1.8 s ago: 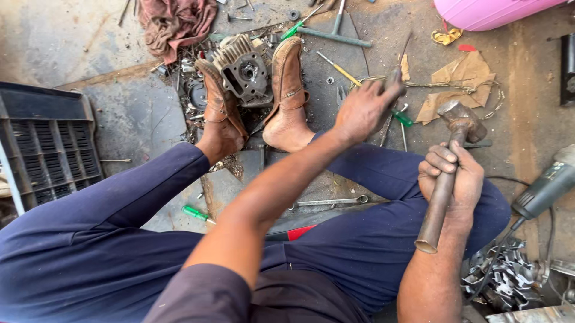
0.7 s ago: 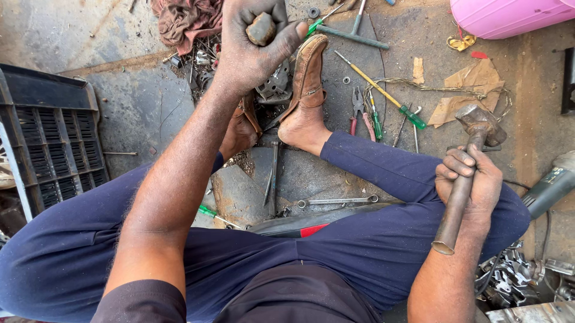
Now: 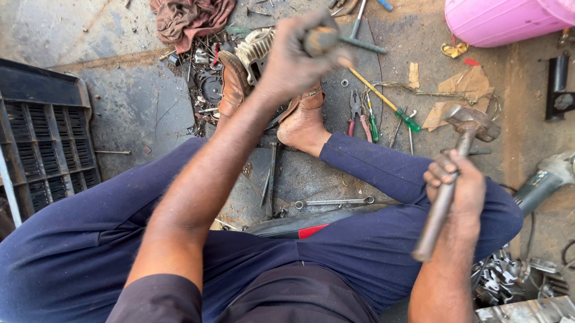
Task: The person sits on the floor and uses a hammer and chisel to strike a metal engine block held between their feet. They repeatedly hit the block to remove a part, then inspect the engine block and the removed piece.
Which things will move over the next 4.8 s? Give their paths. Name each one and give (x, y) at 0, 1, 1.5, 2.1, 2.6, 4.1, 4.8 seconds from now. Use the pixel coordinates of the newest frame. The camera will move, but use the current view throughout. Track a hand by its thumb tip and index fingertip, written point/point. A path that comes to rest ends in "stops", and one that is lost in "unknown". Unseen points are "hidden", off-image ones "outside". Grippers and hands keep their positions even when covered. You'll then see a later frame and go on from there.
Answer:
steel-handled sledge hammer: (456, 170) (476, 206) (473, 200) (475, 197) (522, 177) (457, 185) (445, 182)
long wooden-handled screwdriver: (313, 43) (344, 75) (345, 77) (350, 86) (354, 76) (356, 104) (341, 91)
left hand: (353, 68)/(332, 49) (373, 79)/(367, 62) (370, 83)/(364, 62) (375, 87)/(371, 69) (380, 87)/(371, 71) (385, 121)/(373, 99) (369, 100)/(356, 88)
right hand: (453, 152)/(451, 156) (449, 172)/(474, 168) (469, 174)/(477, 174) (436, 178)/(450, 185) (450, 169)/(463, 182) (421, 195)/(438, 195) (412, 197)/(428, 195)

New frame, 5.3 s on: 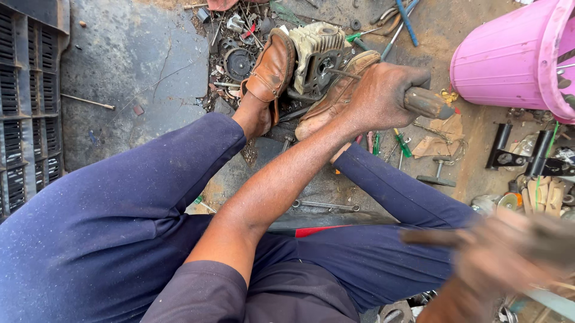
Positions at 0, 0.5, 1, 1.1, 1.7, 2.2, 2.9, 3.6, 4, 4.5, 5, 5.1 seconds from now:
steel-handled sledge hammer: (503, 242) (467, 183) (490, 206) (523, 229) (445, 201) (500, 225) (482, 207) (470, 203) (469, 201) (464, 200) (485, 240) (506, 270)
long wooden-handled screwdriver: (393, 93) (394, 102) (392, 99) (389, 100) (389, 114) (400, 105) (389, 109) (386, 118) (386, 113) (386, 114) (384, 113) (386, 109)
left hand: (418, 109)/(415, 95) (416, 113)/(417, 99) (410, 111)/(413, 98) (411, 112)/(412, 99) (405, 124)/(414, 105) (422, 119)/(421, 103) (416, 126)/(412, 110) (416, 134)/(409, 115) (425, 127)/(405, 113) (418, 129)/(403, 112) (417, 124)/(405, 108) (414, 121)/(408, 102)
right hand: (490, 205)/(495, 211) (447, 190)/(466, 189) (455, 197)/(462, 202) (476, 199)/(477, 207) (422, 196)/(434, 198) (465, 214)/(476, 221) (441, 202)/(456, 202) (436, 201)/(450, 199) (434, 200)/(448, 198) (429, 201)/(445, 197) (457, 226)/(466, 226) (502, 248)/(494, 241)

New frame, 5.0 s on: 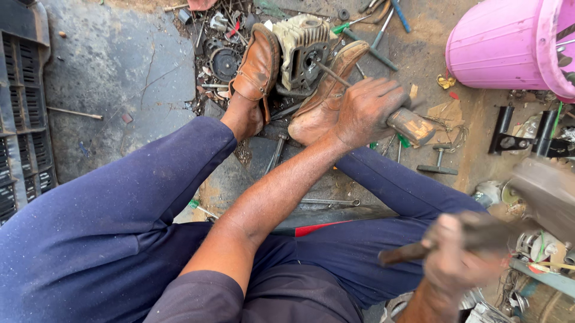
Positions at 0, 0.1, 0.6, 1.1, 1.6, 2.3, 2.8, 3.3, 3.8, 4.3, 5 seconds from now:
steel-handled sledge hammer: (490, 235) (512, 265) (521, 261) (494, 218) (425, 185) (498, 222) (484, 201) (476, 181) (467, 172) (483, 146) (527, 162)
long wooden-handled screwdriver: (380, 108) (382, 103) (383, 98) (388, 99) (381, 93) (392, 112) (388, 106) (399, 91) (402, 83) (412, 39) (349, 49)
left hand: (415, 117)/(402, 102) (412, 114)/(405, 95) (410, 112)/(404, 97) (416, 106)/(409, 94) (405, 103)/(405, 87) (406, 131)/(423, 109) (419, 124)/(417, 102) (430, 102)/(423, 84) (436, 88)/(429, 70) (426, 36)/(433, 17) (366, 57)/(366, 37)
right hand: (460, 221)/(469, 221) (508, 243)/(499, 235) (493, 220)/(500, 221) (448, 196)/(455, 198) (411, 187)/(419, 195) (462, 208)/(477, 215) (448, 192)/(463, 197) (444, 175)/(455, 180) (437, 167)/(450, 170) (453, 145)/(465, 150) (498, 129)/(509, 136)

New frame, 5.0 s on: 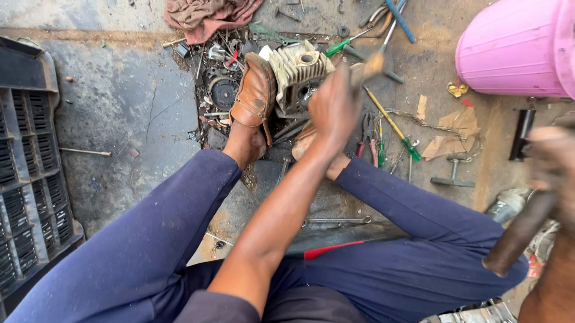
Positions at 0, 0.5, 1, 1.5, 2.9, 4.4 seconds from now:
steel-handled sledge hammer: (544, 205) (516, 222) (522, 197) (506, 196) (462, 237) (493, 256)
long wooden-handled screwdriver: (346, 81) (401, 122) (400, 124) (398, 125) (394, 146) (387, 134)
left hand: (365, 87)/(363, 69) (424, 124)/(427, 107) (423, 125)/(424, 105) (420, 129)/(421, 109) (423, 148)/(419, 138) (409, 143)/(408, 126)
right hand: (511, 167)/(523, 174) (526, 186)/(534, 189) (496, 189)/(507, 188) (473, 196)/(486, 200) (426, 234)/(442, 235) (460, 244)/(475, 246)

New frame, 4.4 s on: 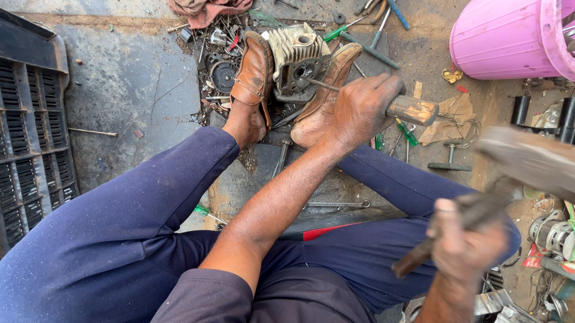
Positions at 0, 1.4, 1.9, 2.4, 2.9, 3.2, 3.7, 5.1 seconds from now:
steel-handled sledge hammer: (481, 208) (451, 190) (451, 187) (517, 247) (499, 228) (506, 241) (516, 262) (467, 175)
long wooden-handled screwdriver: (377, 102) (376, 108) (375, 107) (372, 106) (370, 110) (368, 111) (362, 110) (430, 167)
left hand: (398, 111)/(396, 92) (398, 117)/(394, 100) (398, 117)/(393, 99) (397, 113)/(393, 97) (393, 117)/(386, 104) (392, 120)/(383, 102) (394, 121)/(378, 105) (430, 197)/(439, 160)
right hand: (449, 200)/(464, 202) (419, 185)/(437, 187) (418, 184)/(435, 187) (507, 208)/(524, 216) (451, 192)/(469, 199) (493, 209)/(502, 218) (469, 213)/(472, 210) (460, 163)/(463, 163)

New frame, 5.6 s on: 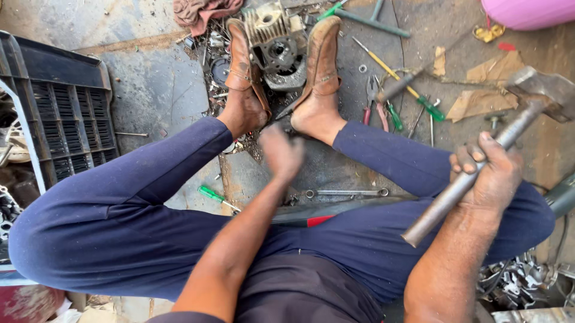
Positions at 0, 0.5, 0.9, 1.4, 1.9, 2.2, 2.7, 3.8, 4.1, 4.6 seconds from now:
steel-handled sledge hammer: (494, 151) (470, 146) (470, 146) (466, 152) (461, 148) (465, 148) (462, 154) (453, 153) (438, 149) (402, 119)
steel chisel with mushroomed head: (279, 145) (275, 141) (243, 76) (248, 11) (252, 19) (254, 26) (288, 22) (323, 66) stops
finned metal engine block: (275, 47) (275, 47) (275, 47) (284, 45) (284, 47) (291, 52) stops
thin steel punch rod: hidden hidden (280, 153) (263, 139) stops
left hand: (301, 139)/(285, 129) (276, 148)/(267, 146) (263, 79)/(247, 76) (269, 47)/outside (281, 50)/(269, 9) (296, 32)/(277, 15) (317, 16)/(317, 25) (357, 64)/(351, 62) (357, 57)/(348, 49) (355, 64)/(348, 49)
right hand: (484, 136)/(488, 137) (458, 137)/(462, 139) (458, 137)/(460, 139) (455, 141)/(454, 141) (452, 139)/(451, 140) (454, 140)/(455, 142) (450, 143)/(449, 145) (440, 143)/(444, 142) (417, 149)/(427, 150) (378, 132)/(392, 134)

